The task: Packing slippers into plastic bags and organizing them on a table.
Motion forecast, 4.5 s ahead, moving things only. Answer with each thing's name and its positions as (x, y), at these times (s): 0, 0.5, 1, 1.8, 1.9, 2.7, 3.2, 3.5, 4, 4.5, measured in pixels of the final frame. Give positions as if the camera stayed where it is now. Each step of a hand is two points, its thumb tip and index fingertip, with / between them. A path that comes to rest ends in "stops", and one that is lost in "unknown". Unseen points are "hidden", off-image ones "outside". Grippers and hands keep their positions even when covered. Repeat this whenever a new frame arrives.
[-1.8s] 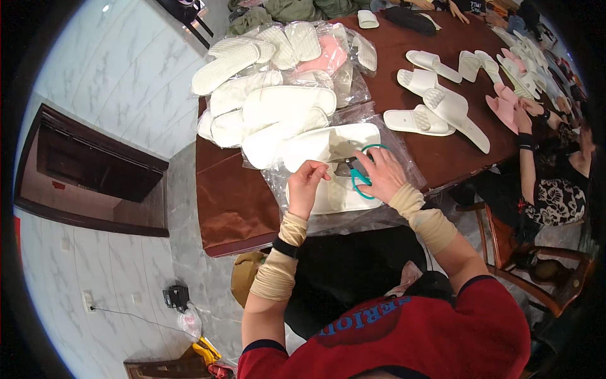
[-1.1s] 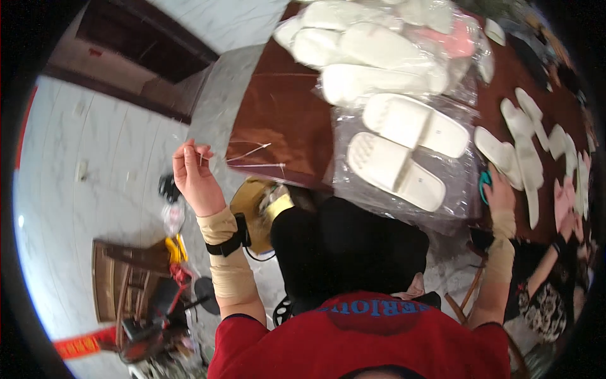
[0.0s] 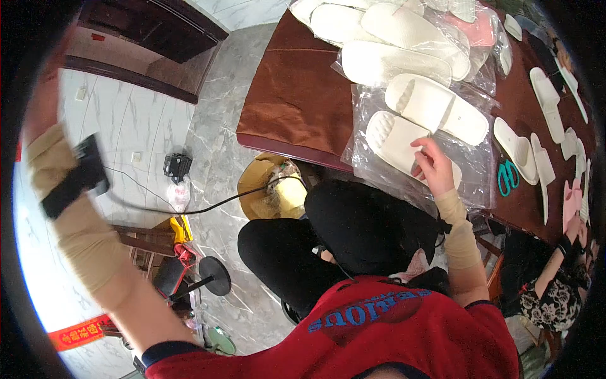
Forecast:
pair of white slippers: (425, 130) (425, 130) (425, 130) (443, 114) (447, 112) (555, 124) (560, 116) stops
pair of white slippers: (405, 47) (405, 47) (405, 47) (405, 47) (405, 47) (405, 47) (407, 43) outside (431, 135) (433, 129)
clear plastic bag: (407, 49) (407, 49) (407, 49) (407, 49) (407, 49) (407, 49) (410, 45) (438, 1) (432, 141) (439, 132)
right hand: (418, 155)/(415, 146) (407, 153)/(410, 146) (443, 175)/(444, 152) (470, 141)/(461, 134) (476, 142)/(468, 135) (547, 137)/(551, 131) (445, 32)/(454, 27) (481, 0)/outside (495, 171)/(494, 164) (507, 128)/(500, 126)

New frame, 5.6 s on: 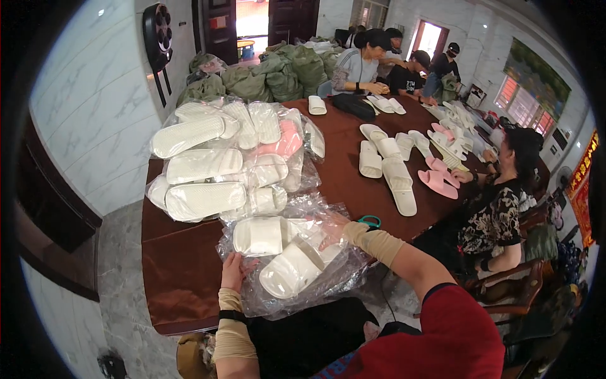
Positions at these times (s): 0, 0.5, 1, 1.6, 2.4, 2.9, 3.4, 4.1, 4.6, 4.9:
pair of white slippers: (286, 252) (284, 250) (291, 247) (290, 252) (328, 229) (303, 186) (350, 157) (367, 163) (377, 174) (377, 174)
pair of white slippers: (254, 186) (254, 186) (254, 186) (254, 186) (254, 186) (254, 186) (254, 186) (254, 186) (254, 189) (271, 175)
clear plastic bag: (256, 188) (256, 188) (256, 188) (256, 188) (256, 188) (256, 188) (256, 188) (256, 188) (257, 189) (274, 174)
left hand: (238, 254)/(244, 251) (239, 252)/(245, 248) (235, 250)/(244, 248) (237, 253)/(230, 244) (255, 265)/(247, 249) (252, 266)/(245, 251) (255, 266)/(246, 250) (258, 268)/(249, 252) unknown
right hand: (323, 250)/(310, 218) (321, 253)/(307, 222) (322, 246)/(309, 219) (321, 252)/(313, 237) (356, 222)/(347, 202) (337, 202)/(346, 167) (372, 186)/(389, 153) (367, 174)/(369, 157) (261, 171)/(269, 154) (286, 134)/(291, 132)

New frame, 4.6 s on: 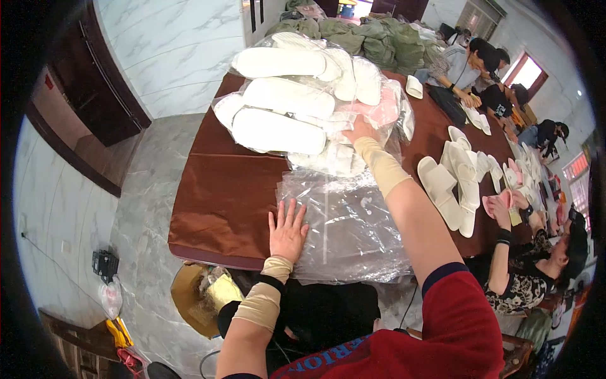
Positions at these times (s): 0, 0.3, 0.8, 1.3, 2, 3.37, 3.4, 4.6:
pair of white slippers: (333, 144) (361, 137) (438, 133) (339, 224) (344, 227) (344, 227) (344, 227) (350, 219)
clear plastic bag: (336, 145) (364, 137) (435, 123) (349, 223) (354, 223) (347, 228) (346, 228) (352, 224)
right hand: (343, 128)/(358, 115) (385, 103)/(390, 103) (456, 78)/(451, 74) (404, 193)/(402, 192) (399, 204)/(401, 194) (375, 221)/(375, 217) (374, 222)/(374, 217) (373, 214)/(371, 205)

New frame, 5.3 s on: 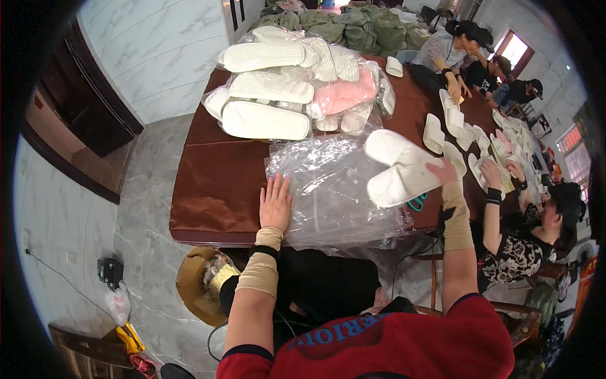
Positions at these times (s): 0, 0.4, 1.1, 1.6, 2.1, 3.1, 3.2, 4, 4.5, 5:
pair of white slippers: (405, 169) (353, 166) (433, 142) (433, 142) (433, 142) (433, 142) (433, 142) (433, 142) (433, 142) hidden
pair of white slippers: (343, 120) (343, 120) (343, 120) (336, 119) (349, 63) (317, 203) (317, 203) (313, 200) (337, 189) (417, 167)
clear plastic bag: hidden hidden (342, 121) (344, 92) (355, 47) (325, 205) (324, 205) (320, 205) (334, 195) (330, 192)
right hand: (432, 166)/(443, 160) (391, 167)/(392, 164) (352, 114)/(353, 107) (370, 61)/(370, 61) outside (366, 194)/(363, 193) (363, 195)/(361, 191) (341, 177)/(338, 170) (368, 181)/(372, 177) (445, 162)/(452, 162)

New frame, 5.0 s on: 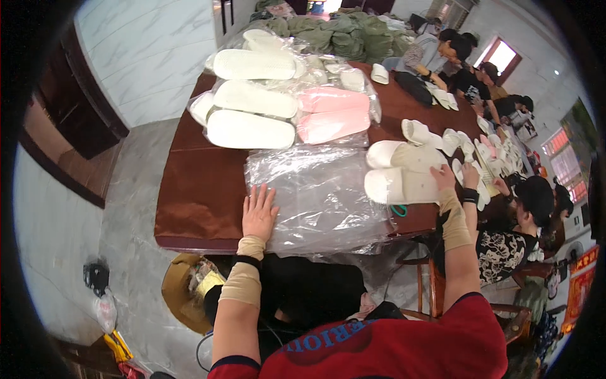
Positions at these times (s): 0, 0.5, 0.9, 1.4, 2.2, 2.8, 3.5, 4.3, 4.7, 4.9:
pair of white slippers: (405, 173) (436, 130) (415, 125) stops
pair of pink slippers: (333, 114) (333, 114) (331, 112) (321, 94) (290, 193) (312, 197) (312, 197) (313, 196) (306, 199) (314, 192)
clear plastic bag: (335, 115) (335, 115) (334, 112) (332, 83) (310, 196) (321, 201) (326, 198) (323, 199) (307, 205) (321, 197)
left hand: (280, 207)/(277, 188) (286, 204)/(282, 185) (277, 212)/(273, 193) (281, 205)/(277, 187) (278, 209)/(273, 192) (275, 207)/(275, 191) (277, 208)/(276, 192) (278, 208)/(276, 193) (236, 194)/(231, 180) (277, 211)/(272, 189)
right hand: (433, 168)/(440, 168) (434, 118)/(444, 115) (353, 103)/(360, 100) (371, 89)/(366, 74) (367, 158)/(368, 158) (356, 184)/(360, 186) (367, 197)/(363, 196) (348, 190)/(343, 186) (362, 215)/(356, 208) (343, 183)/(348, 177)

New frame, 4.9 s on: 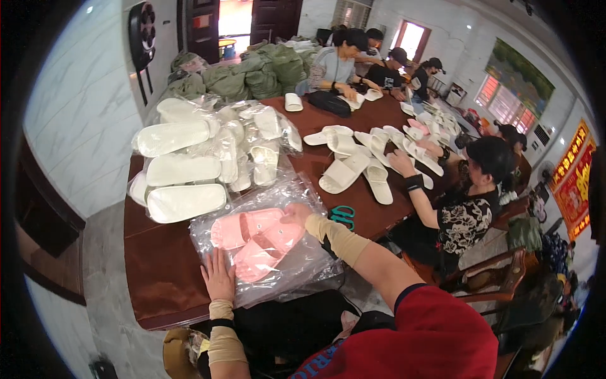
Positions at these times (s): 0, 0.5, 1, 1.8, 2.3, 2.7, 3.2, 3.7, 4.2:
teal-handled scissors: (341, 215) (341, 215) (341, 215) (336, 217) (336, 217) (262, 239) (246, 253) (321, 203) (329, 200)
pair of pink slippers: (258, 241) (330, 153) (254, 250) (256, 250) (253, 251) (245, 243) (246, 246) (252, 242) (263, 240)
left hand: (231, 269)/(218, 251) (230, 269)/(216, 251) (222, 276)/(214, 259) (231, 257)/(234, 249) (214, 247)/(213, 247) (215, 234)/(213, 232) (215, 235)/(213, 233) (122, 292)/(115, 288) (230, 251)/(224, 233)
right hand: (280, 223)/(284, 215) (357, 156)/(361, 150) (282, 234)/(284, 228) (344, 224)/(341, 211) (337, 225)/(337, 210) (277, 247)/(266, 225) (260, 257)/(249, 240) (304, 215)/(301, 208) (284, 248)/(276, 237)

